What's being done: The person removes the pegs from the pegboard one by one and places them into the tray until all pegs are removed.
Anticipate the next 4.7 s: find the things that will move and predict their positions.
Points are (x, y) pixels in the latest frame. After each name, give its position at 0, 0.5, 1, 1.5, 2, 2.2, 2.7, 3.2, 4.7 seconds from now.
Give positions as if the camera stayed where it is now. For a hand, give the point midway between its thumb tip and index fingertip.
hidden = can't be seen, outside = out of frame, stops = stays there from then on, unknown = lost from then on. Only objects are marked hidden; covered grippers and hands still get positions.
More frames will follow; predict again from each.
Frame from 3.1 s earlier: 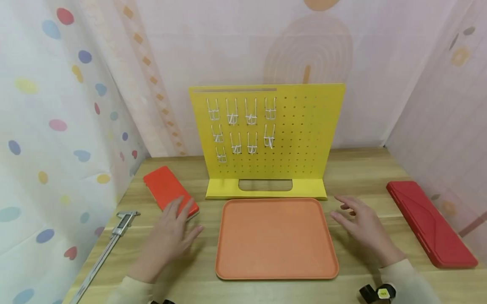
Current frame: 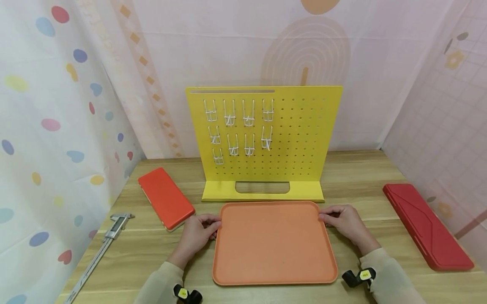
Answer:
white wire peg hook: (211, 111) (211, 111) (211, 111) (211, 111) (211, 111) (211, 111) (211, 110) (210, 110) (218, 153)
left hand: (211, 221) (208, 213) (201, 189) (191, 135) (203, 113) (205, 112) (205, 112) (204, 110) (205, 150)

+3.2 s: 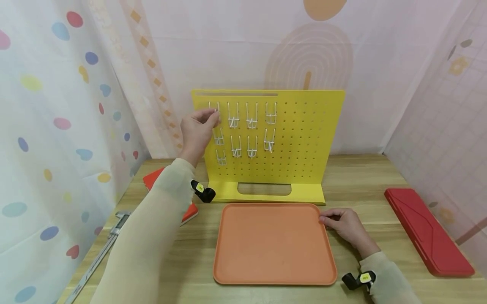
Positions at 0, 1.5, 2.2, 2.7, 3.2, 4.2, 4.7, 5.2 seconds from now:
white wire peg hook: (215, 111) (221, 154) (253, 203) (293, 215) (305, 218) stops
left hand: (208, 112) (209, 151) (242, 196) (285, 206) (298, 209) (295, 214) stops

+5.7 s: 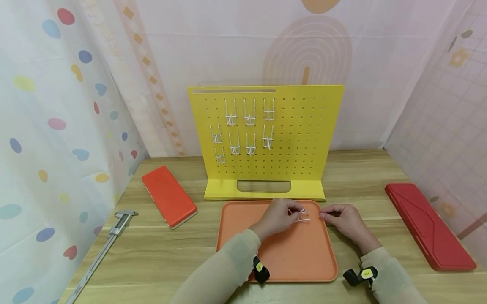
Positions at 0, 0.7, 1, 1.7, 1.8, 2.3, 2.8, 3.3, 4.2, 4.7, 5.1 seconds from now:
white wire peg hook: (216, 136) (216, 136) (216, 136) (216, 136) (216, 136) (216, 136) (216, 135) (216, 136) (213, 136) (217, 146) (235, 162)
left hand: (291, 212) (282, 202) (254, 186) (204, 149) (204, 146) (208, 140) (208, 141) (208, 140) (205, 142) (207, 152) (220, 167)

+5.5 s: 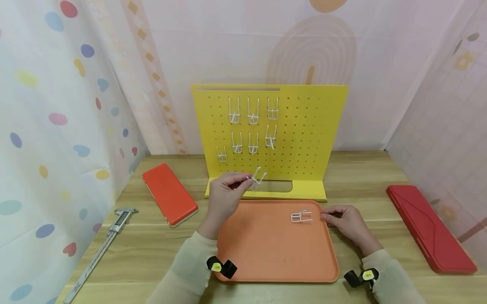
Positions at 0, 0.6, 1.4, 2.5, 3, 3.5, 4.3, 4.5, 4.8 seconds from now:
white wire peg hook: (257, 179) (294, 216) (303, 235) stops
left hand: (242, 179) (281, 210) (296, 228) (296, 231) (296, 231) (299, 230) (241, 181) (220, 166) (209, 160)

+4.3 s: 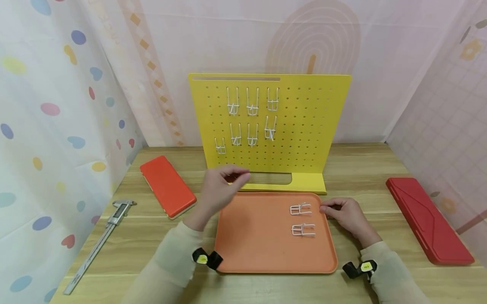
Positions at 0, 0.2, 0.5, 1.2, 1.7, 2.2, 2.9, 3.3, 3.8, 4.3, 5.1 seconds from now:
white wire peg hook: (220, 147) (220, 147) (220, 147) (220, 146) (221, 146) (220, 146) (221, 153) (224, 169) (237, 188) (254, 202) (297, 227)
left hand: (240, 174) (219, 160) (207, 153) (213, 148) (213, 147) (212, 147) (211, 153) (213, 164) (225, 180) (243, 195) (282, 222)

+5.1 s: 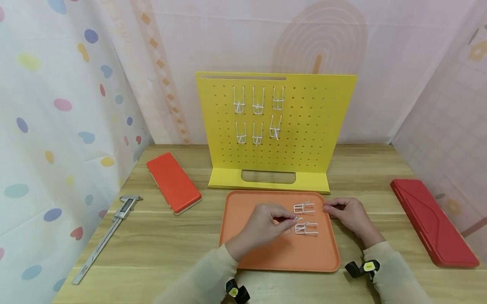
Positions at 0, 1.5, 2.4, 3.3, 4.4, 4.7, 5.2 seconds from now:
white wire peg hook: (300, 225) (312, 248) stops
left hand: (285, 220) (305, 245) (306, 244) (306, 245) (297, 222) stops

